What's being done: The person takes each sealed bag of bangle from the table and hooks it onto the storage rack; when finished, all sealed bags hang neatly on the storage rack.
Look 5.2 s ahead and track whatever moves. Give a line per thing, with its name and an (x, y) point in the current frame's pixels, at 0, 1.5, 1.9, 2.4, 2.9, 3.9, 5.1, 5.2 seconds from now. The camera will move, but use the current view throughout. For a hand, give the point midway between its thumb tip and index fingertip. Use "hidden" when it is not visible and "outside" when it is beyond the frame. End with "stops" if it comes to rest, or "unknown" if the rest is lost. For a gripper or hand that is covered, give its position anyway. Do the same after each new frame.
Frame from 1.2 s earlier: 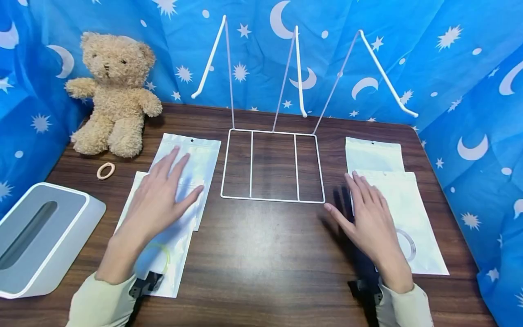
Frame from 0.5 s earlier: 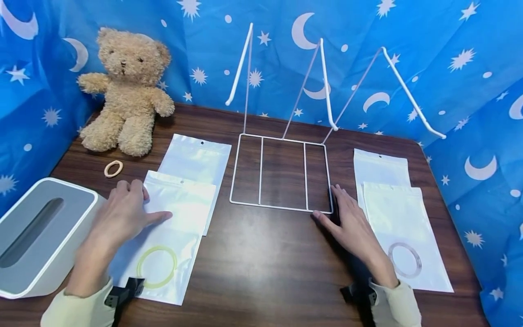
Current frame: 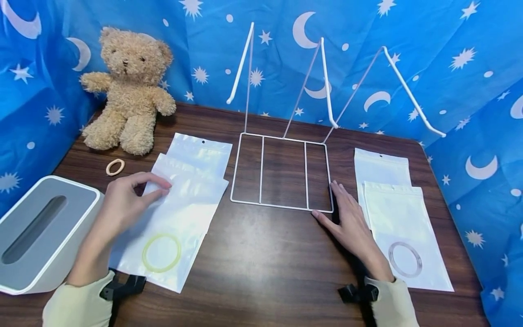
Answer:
sealed bag with yellow-green bangle: (172, 221) (227, 154) (230, 150) (245, 133) (259, 88) (252, 80) stops
left hand: (172, 188) (184, 132) (189, 125) (209, 104) (231, 62) (203, 78) (188, 171) (187, 172)

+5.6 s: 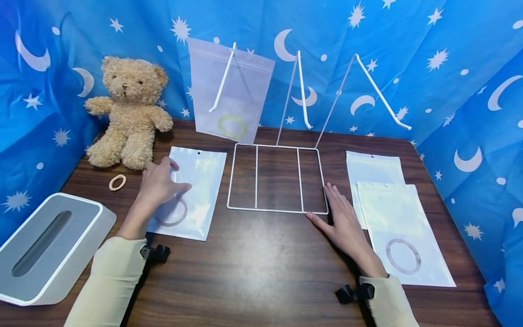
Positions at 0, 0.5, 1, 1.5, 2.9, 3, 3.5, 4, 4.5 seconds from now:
sealed bag with dark bangle: (189, 193) (189, 191) (190, 190) (214, 191) (296, 162) (295, 159) (298, 140) (296, 110) (292, 108)
left hand: (186, 177) (187, 175) (185, 175) (210, 182) (271, 151) (270, 148) (276, 128) (284, 97) (280, 95)

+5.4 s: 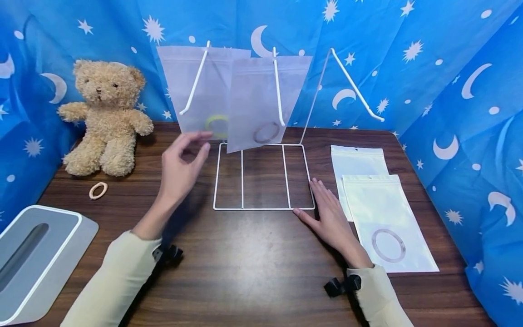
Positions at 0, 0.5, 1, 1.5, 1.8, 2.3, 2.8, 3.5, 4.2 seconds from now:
sealed bag with brownish bangle: (386, 222) (386, 222) (386, 222) (386, 222) (386, 222) (381, 222) (378, 217) (384, 173) (376, 169)
left hand: (215, 141) (221, 175) (227, 189) unknown

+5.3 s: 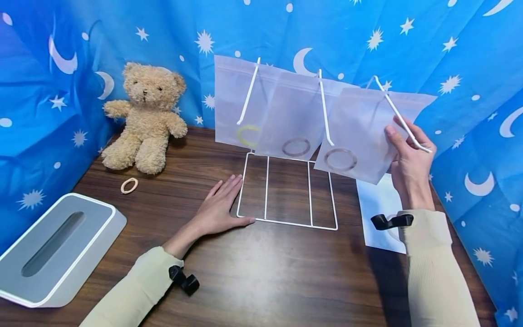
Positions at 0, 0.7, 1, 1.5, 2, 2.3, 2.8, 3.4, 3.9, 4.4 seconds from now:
sealed bag with brownish bangle: (368, 134) (373, 125) (392, 120) stops
sealed bag with gray-brown bangle: (382, 207) (382, 207) (382, 207) (382, 207) (394, 209) (399, 213) (408, 209) (487, 190) (478, 192) (462, 196)
right hand: (395, 125) (402, 140) (432, 165) (421, 203) (416, 205) (411, 205) (423, 198) (496, 187) unknown

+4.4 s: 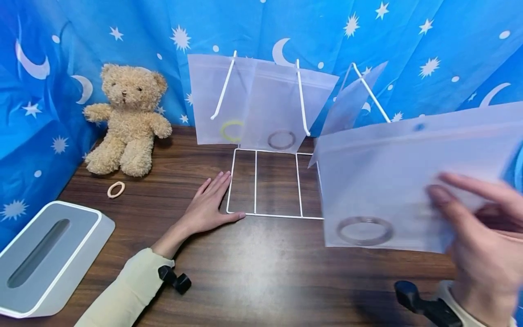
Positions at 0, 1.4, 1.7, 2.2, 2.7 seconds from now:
sealed bag with gray-brown bangle: (404, 182) (320, 175) (318, 173) (305, 149) hidden
right hand: (435, 184) (349, 170) (344, 167) (328, 146) unknown

